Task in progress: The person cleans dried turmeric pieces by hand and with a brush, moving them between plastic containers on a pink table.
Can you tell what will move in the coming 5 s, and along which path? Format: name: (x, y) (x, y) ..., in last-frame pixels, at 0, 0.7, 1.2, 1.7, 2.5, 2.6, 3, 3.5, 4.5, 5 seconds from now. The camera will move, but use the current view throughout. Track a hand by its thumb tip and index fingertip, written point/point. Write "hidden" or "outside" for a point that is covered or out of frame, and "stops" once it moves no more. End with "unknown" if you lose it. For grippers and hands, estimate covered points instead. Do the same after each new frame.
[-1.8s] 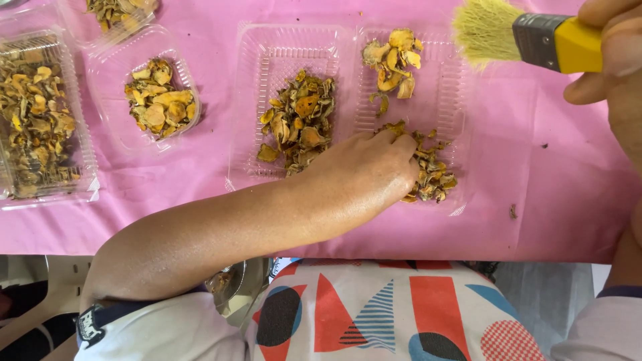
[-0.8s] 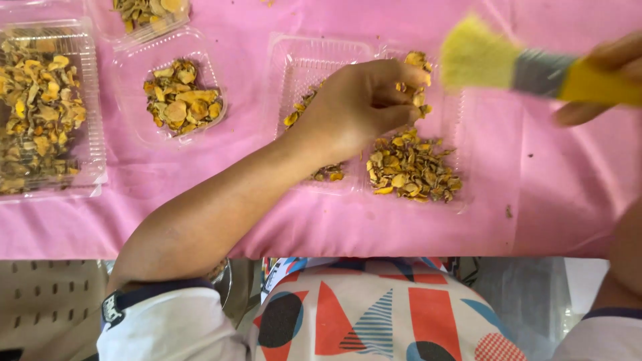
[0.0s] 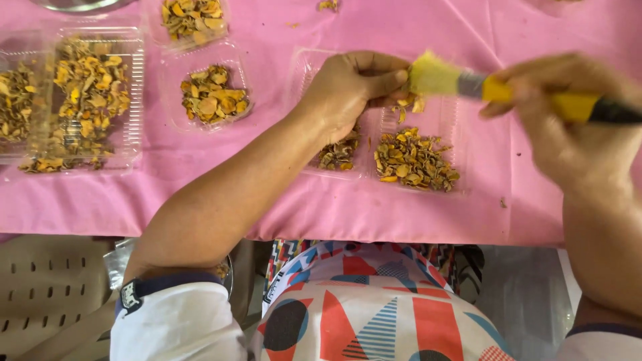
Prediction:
yellow-handled paintbrush: (502, 89) (524, 61) (522, 69) (515, 81) (514, 80) (512, 81) (509, 77) (516, 77) (537, 74) (534, 73)
left hand: (406, 78)/(408, 69) (386, 112)/(393, 112) (381, 111)/(388, 119) (415, 69)/(417, 71) (389, 62)/(392, 69) (390, 69)/(394, 73) (374, 124)/(392, 127) (406, 123)/(413, 132) (404, 72)/(408, 75) (390, 83)/(400, 91)
right hand: (531, 70)/(521, 80) (530, 43)/(518, 62) (522, 51)/(512, 73) (523, 61)/(512, 74) (517, 64)/(508, 77) (514, 64)/(505, 74) (513, 60)/(503, 74) (519, 56)/(511, 72) (544, 51)/(536, 67) (538, 51)/(532, 70)

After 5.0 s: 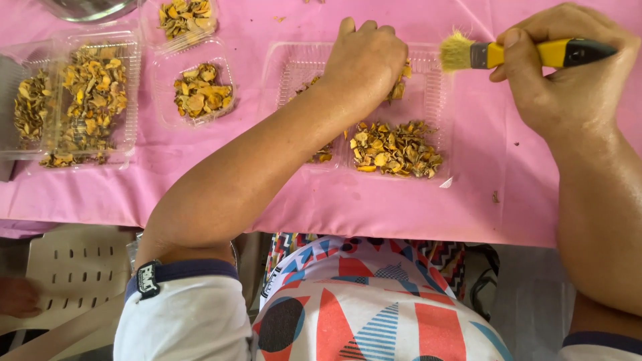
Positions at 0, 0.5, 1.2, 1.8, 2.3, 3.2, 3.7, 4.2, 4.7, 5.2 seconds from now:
yellow-handled paintbrush: (510, 54) (500, 61) (497, 57) (499, 57) (507, 55) (517, 49) (512, 49) (494, 58) (498, 60) (481, 65)
dried turmeric slice: hidden hidden hidden hidden hidden hidden hidden hidden (386, 71) (394, 60)
left hand: (372, 75)/(382, 82) (386, 135)/(400, 145) (407, 153)/(404, 166) (416, 156)/(416, 171) (405, 110)/(414, 113) (379, 53)/(391, 56) (361, 99)/(375, 92) (346, 139)/(360, 154) (384, 85)/(389, 77) (394, 63)/(392, 61)
right hand: (512, 29)/(506, 51) (502, 37)/(497, 59) (514, 41)/(499, 75) (513, 36)/(502, 77) (533, 27)/(517, 40) (531, 19)/(508, 43) (526, 19)/(512, 46) (507, 32)/(498, 50) (531, 50)/(508, 64) (490, 52)/(474, 71)

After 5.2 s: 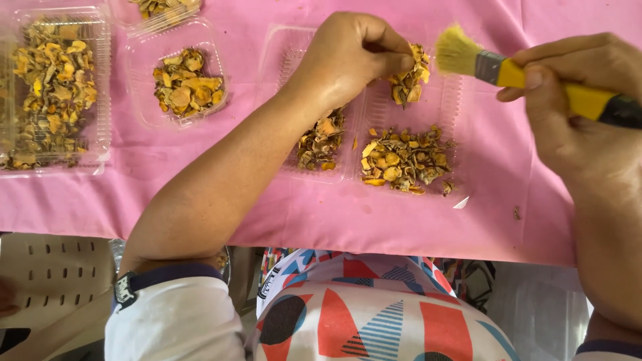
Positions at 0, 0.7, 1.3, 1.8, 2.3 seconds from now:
yellow-handled paintbrush: (522, 76) (486, 63) (462, 33) (477, 13) (518, 73)
left hand: (413, 63)/(411, 60) (370, 157)/(378, 151) (370, 110)/(378, 105) (364, 133)/(380, 133) (386, 70)/(398, 41)
right hand: (536, 62)/(512, 81) (479, 57)/(483, 59) (476, 45)/(471, 29) (487, 23)/(485, 13) (565, 66)/(540, 58)

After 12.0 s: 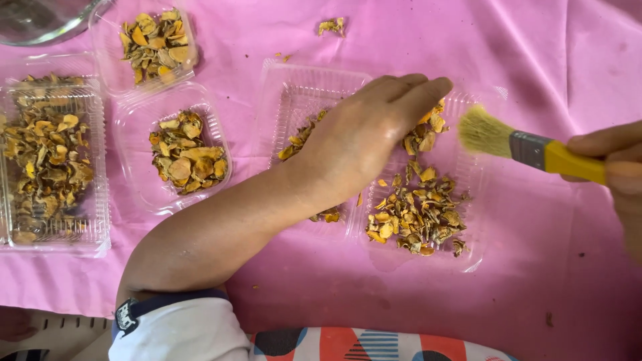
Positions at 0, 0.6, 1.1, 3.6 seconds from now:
yellow-handled paintbrush: hidden (494, 150) (503, 159) hidden
left hand: (397, 135)/(442, 82) (401, 231)/(409, 228) (401, 217)/(411, 217) (396, 104)/(418, 89)

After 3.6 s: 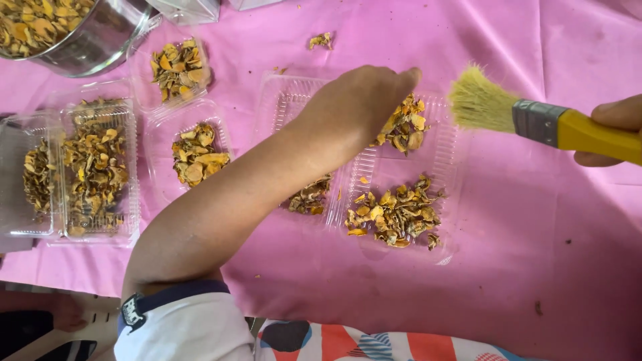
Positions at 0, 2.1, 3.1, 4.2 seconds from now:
yellow-handled paintbrush: hidden hidden (535, 119) (523, 104)
dried turmeric slice: hidden (404, 167) (396, 103) hidden
left hand: (374, 102)/(395, 88) (382, 178)/(420, 169) (388, 112)/(395, 79) (388, 194)/(406, 195)

